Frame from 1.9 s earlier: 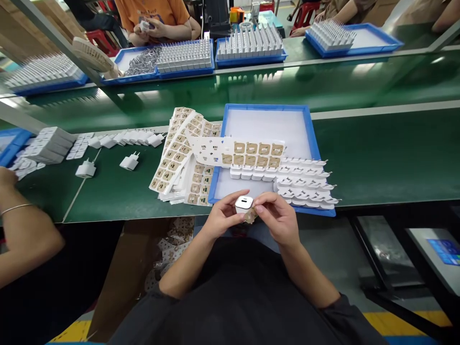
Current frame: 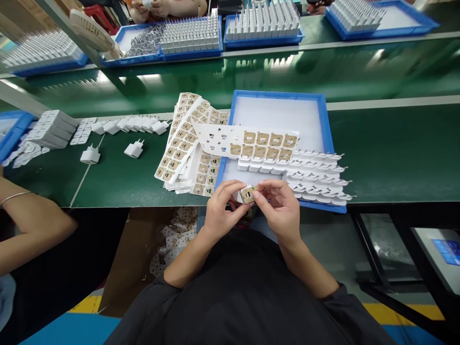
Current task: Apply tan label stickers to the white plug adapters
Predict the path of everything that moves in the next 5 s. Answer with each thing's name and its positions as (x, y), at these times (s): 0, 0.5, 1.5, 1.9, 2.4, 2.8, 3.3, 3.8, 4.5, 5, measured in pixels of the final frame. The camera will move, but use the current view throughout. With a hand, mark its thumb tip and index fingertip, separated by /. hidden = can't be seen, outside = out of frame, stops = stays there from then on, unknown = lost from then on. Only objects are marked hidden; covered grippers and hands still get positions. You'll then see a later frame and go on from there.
tan label sticker: (247, 195) (246, 194) (245, 192) (245, 193) (244, 192) (243, 192) (244, 192) (243, 199) (242, 198) (208, 229)
white plug adapter: (244, 196) (243, 195) (242, 192) (242, 192) (242, 192) (241, 193) (242, 190) (240, 192) (240, 194) (185, 178)
left hand: (251, 201)/(247, 187) (248, 200)/(244, 186) (248, 200)/(242, 184) (248, 200)/(241, 184) (248, 200)/(243, 184) (247, 199)/(243, 185) (246, 199)/(237, 186) (245, 197)/(240, 197) (247, 203)/(237, 191) (196, 180)/(182, 172)
right hand: (254, 193)/(259, 185) (252, 191)/(255, 184) (252, 191)/(256, 185) (252, 191)/(256, 185) (252, 189)/(255, 182) (248, 190)/(253, 181) (238, 199)/(241, 183) (244, 193)/(242, 188) (247, 191)/(242, 184) (205, 222)/(205, 224)

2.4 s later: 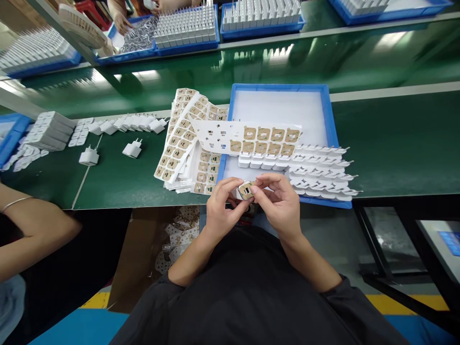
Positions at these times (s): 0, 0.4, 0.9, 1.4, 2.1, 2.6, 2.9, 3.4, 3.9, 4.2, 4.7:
tan label sticker: (246, 191) (245, 191) (245, 190) (244, 198) (244, 197) (210, 228) hidden hidden hidden hidden hidden
white plug adapter: (243, 191) (243, 192) (243, 188) (241, 191) (242, 193) (184, 178) (142, 168) (138, 149) stops
left hand: (250, 198)/(244, 183) (249, 197)/(244, 183) (248, 197)/(238, 185) (247, 195)/(242, 196) (249, 201)/(239, 190) (196, 179)/(181, 172) (147, 170)/(132, 167) (150, 150)/(136, 152) (229, 127)/(229, 118) (286, 130)/(294, 119) (282, 133)/(294, 123)
right hand: (253, 187)/(256, 180) (249, 188)/(255, 179) (239, 198)/(242, 181) (245, 192)/(243, 187) (249, 189)/(244, 183) (207, 221)/(207, 223) (197, 238)/(189, 238) (213, 225)/(206, 222) (298, 140)/(291, 134) (297, 132)/(291, 124) (294, 133)/(288, 137)

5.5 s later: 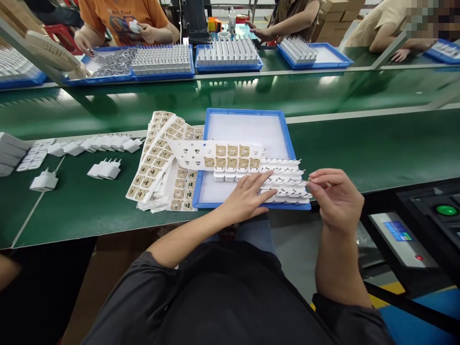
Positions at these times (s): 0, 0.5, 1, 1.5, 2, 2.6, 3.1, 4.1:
tan label sticker: (308, 184) (257, 219) (237, 225) (239, 208) (234, 206) (233, 206) (229, 207) (228, 212)
white plug adapter: hidden (239, 198) (233, 204) (230, 204) (228, 206) (227, 207) (224, 207) (224, 204)
left hand: (267, 209)/(274, 192) (237, 204)/(223, 194) (237, 216)/(226, 201) (233, 215)/(230, 197) (235, 216)/(230, 199) (233, 216)/(230, 200) (232, 215)/(229, 199) (231, 213)/(226, 209)
right hand: (307, 184)/(313, 184) (265, 213)/(266, 213) (243, 216)/(244, 215) (245, 202)/(247, 202) (241, 199)/(243, 199) (236, 201)/(239, 200) (232, 202)/(234, 201) (231, 204)/(230, 201)

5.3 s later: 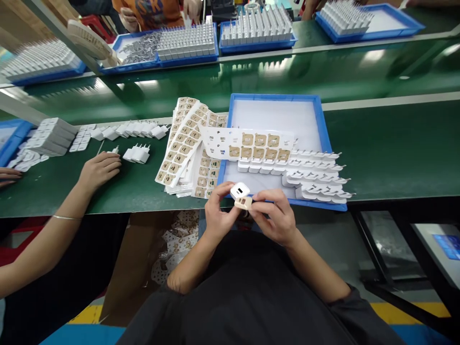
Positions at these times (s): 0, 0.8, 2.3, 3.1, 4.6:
white plug adapter: (239, 192) (152, 154) (115, 157) stops
left hand: (241, 200)/(232, 185) (157, 161)/(150, 155) (253, 125)/(256, 117) (264, 138)/(274, 127) (266, 208)/(252, 192)
right hand: (253, 209)/(250, 210) (209, 233)/(202, 232) (280, 136)/(274, 126) (275, 140)/(273, 144) (273, 213)/(274, 213)

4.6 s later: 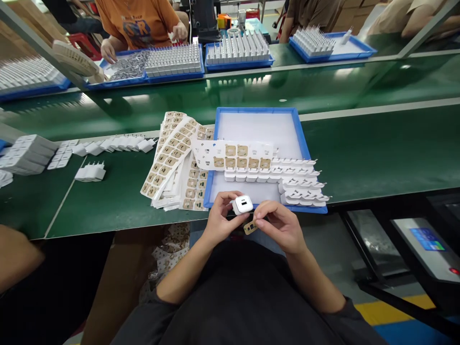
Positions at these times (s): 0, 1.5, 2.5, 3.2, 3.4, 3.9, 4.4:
tan label sticker: (250, 227) (245, 207) (240, 208) (238, 211) (235, 208) (219, 236) hidden
white plug adapter: (242, 204) (239, 208) (234, 204) (233, 207) (231, 205) (201, 193) (127, 177)
left hand: (250, 215)/(237, 200) (247, 216)/(242, 199) (241, 213)/(232, 205) (242, 214)/(232, 207) (239, 215)/(229, 206) (209, 199)/(196, 188) (132, 182)/(119, 177)
right hand: (256, 220)/(257, 220) (252, 201)/(253, 201) (237, 208)/(240, 200) (240, 207)/(239, 201) (238, 209)/(237, 200) (223, 227)/(219, 228) (186, 257)/(178, 260)

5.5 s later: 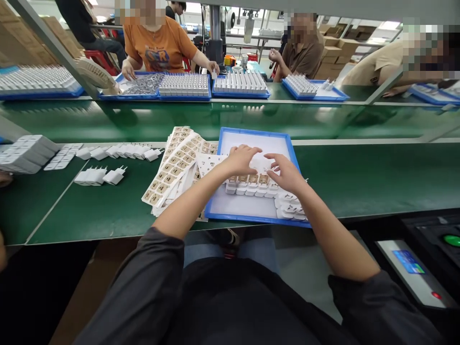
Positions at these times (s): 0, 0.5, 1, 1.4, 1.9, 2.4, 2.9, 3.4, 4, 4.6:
tan label sticker: hidden hidden hidden hidden hidden hidden (262, 200) (245, 212) (316, 214) (274, 228)
left hand: (254, 173)/(261, 155) (255, 175)/(263, 165) (257, 175)/(265, 165) (258, 174)/(264, 166) (255, 177)/(264, 165) (253, 176)/(263, 165) (257, 200)/(258, 197) (244, 215)/(240, 216) (282, 223)/(283, 201) (258, 213)/(244, 201)
right hand: (269, 171)/(263, 158) (264, 175)/(260, 175) (266, 179)/(265, 183) (265, 178)/(267, 178) (262, 175)/(265, 174) (280, 173)/(274, 169) (268, 202)/(267, 197) (251, 211)/(250, 210) (318, 214)/(317, 215) (282, 225)/(280, 227)

